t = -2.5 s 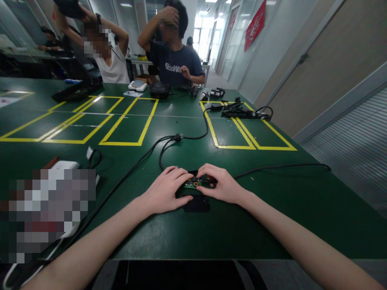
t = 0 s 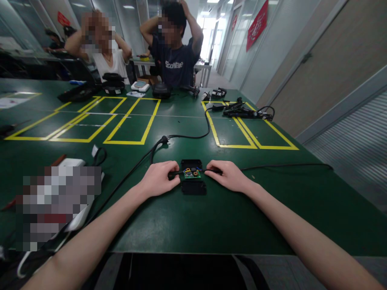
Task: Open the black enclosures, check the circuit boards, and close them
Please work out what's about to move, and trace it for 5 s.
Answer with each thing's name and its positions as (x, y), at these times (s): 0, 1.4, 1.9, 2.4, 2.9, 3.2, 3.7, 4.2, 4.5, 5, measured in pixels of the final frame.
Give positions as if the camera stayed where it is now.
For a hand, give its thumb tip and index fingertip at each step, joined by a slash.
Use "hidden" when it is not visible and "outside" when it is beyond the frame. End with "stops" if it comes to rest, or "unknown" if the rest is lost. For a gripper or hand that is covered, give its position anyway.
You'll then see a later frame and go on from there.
green circuit board with black power cable: (192, 174) (193, 182) stops
left hand: (174, 176)/(175, 175) (176, 184)/(177, 185) (178, 181)/(180, 180) (179, 179)/(181, 183) (180, 179)/(181, 184) (187, 187)/(181, 183) (186, 186)/(184, 180) (185, 186)/(185, 169) stops
right hand: (204, 172)/(209, 174) (206, 180)/(206, 180) (206, 179)/(207, 181) (207, 180)/(209, 183) (207, 179)/(209, 184) (203, 169)/(199, 166) (203, 170)/(197, 162) (204, 169)/(198, 165) (204, 169)/(197, 166) (203, 171)/(197, 169)

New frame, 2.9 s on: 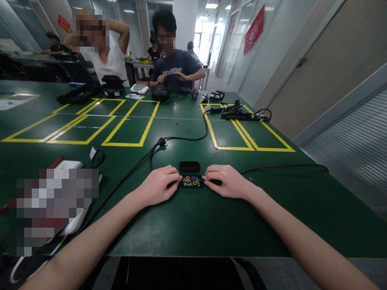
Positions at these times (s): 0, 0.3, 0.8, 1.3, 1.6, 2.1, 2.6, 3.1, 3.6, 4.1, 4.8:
black enclosure lid: (190, 166) (190, 166) (193, 169) (193, 170) (192, 172) (191, 172) (192, 174) (191, 178) (193, 180) (193, 180) (195, 185)
left hand: (178, 181)/(179, 186) (185, 189)/(179, 186) (184, 188)/(182, 182) (183, 188)/(183, 171) (184, 188)/(184, 169) (184, 189)/(183, 170) (185, 190)/(183, 172) (184, 189)/(185, 175) (185, 189)/(186, 182) (187, 186)/(187, 180) (193, 191)/(185, 187)
right hand: (205, 181)/(207, 186) (201, 171)/(198, 168) (201, 172)/(195, 164) (202, 171)/(196, 167) (202, 171)/(196, 168) (201, 173)/(195, 171) (201, 175)/(197, 174) (200, 183)/(198, 181) (199, 189)/(190, 178) (196, 190)/(189, 177) (194, 192)/(191, 183)

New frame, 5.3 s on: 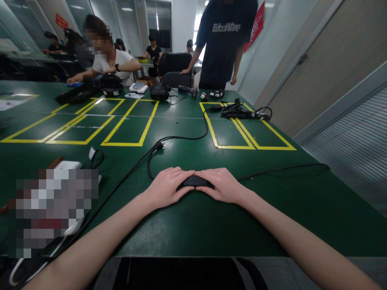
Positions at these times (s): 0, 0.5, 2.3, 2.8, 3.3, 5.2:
black enclosure lid: (195, 180) (194, 178) (285, 139) (295, 139) hidden hidden
black enclosure base: (195, 185) (194, 183) (284, 143) (294, 143) (271, 151) (272, 150)
left hand: (193, 187)/(193, 175) (191, 184)/(193, 176) (193, 191)/(197, 184) (193, 192)/(196, 186) (193, 195)/(196, 188) (193, 202)/(196, 193)
right hand: (196, 187)/(192, 178) (196, 182)/(194, 175) (281, 145)/(291, 142) (290, 143)/(297, 138) (278, 149)/(279, 149) (273, 152)/(280, 146)

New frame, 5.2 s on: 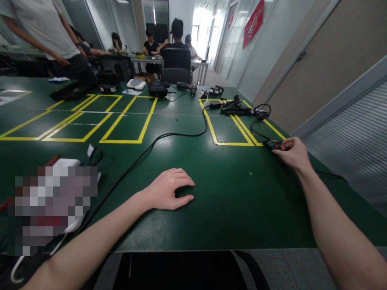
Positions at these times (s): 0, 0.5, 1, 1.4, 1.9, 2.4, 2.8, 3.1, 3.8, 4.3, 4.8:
green circuit board with black power cable: (276, 145) (267, 146) (258, 147) (195, 178) (189, 186) (188, 184) (189, 179) (188, 179) (187, 180) (187, 178) (187, 175)
black enclosure base: (270, 147) (261, 148) (252, 148) (189, 186) (190, 195) stops
left hand: (193, 198)/(196, 189) (193, 198)/(196, 190) (194, 197)/(196, 190) (192, 191)/(199, 173) (189, 192)/(193, 178) (188, 190)/(192, 180) (188, 192)/(192, 169) (190, 193)/(192, 168) (176, 178)/(180, 173) (178, 176)/(181, 167) (178, 173)/(179, 167)

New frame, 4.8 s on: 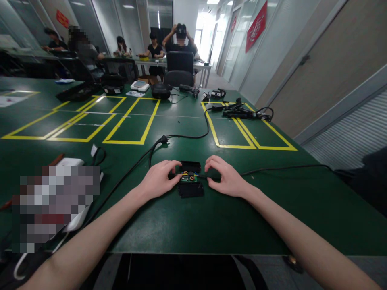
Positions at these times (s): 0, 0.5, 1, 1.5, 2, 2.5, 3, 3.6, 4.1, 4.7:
green circuit board with black power cable: (189, 177) (189, 174) (192, 182) (191, 190) (188, 180) (191, 182) (191, 182) (192, 181) stops
left hand: (180, 175)/(181, 168) (180, 173)/(172, 179) (176, 183)/(173, 186) (176, 189)/(172, 191) (174, 179)/(172, 181) (178, 180)/(180, 181) (179, 180)/(180, 184) (180, 182)/(180, 184) (185, 190)/(188, 175) (186, 191)/(189, 172)
right hand: (207, 178)/(205, 175) (207, 174)/(207, 175) (208, 175)/(211, 181) (205, 182)/(210, 186) (204, 177)/(201, 178) (202, 188)/(202, 181) (202, 187)/(206, 185) (202, 174)/(199, 173) (201, 173)/(196, 174) (202, 172)/(194, 167)

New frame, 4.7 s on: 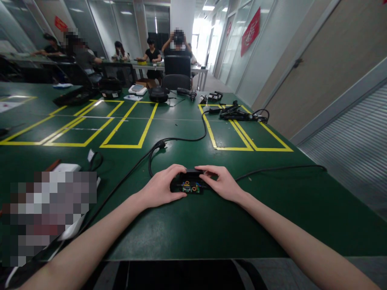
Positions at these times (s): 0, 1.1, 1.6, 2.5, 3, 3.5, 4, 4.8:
black enclosure lid: (191, 176) (191, 175) (191, 179) (192, 182) (192, 184) (192, 182) (193, 183) (193, 184)
left hand: (184, 195)/(187, 175) (183, 194)/(189, 171) (183, 194)/(187, 177) (185, 189)/(186, 182) (188, 190)/(188, 182) (190, 190)/(192, 178) stops
right hand: (200, 175)/(192, 170) (199, 178)/(192, 171) (202, 174)/(195, 179) (195, 192)/(188, 179) (194, 191)/(192, 182) stops

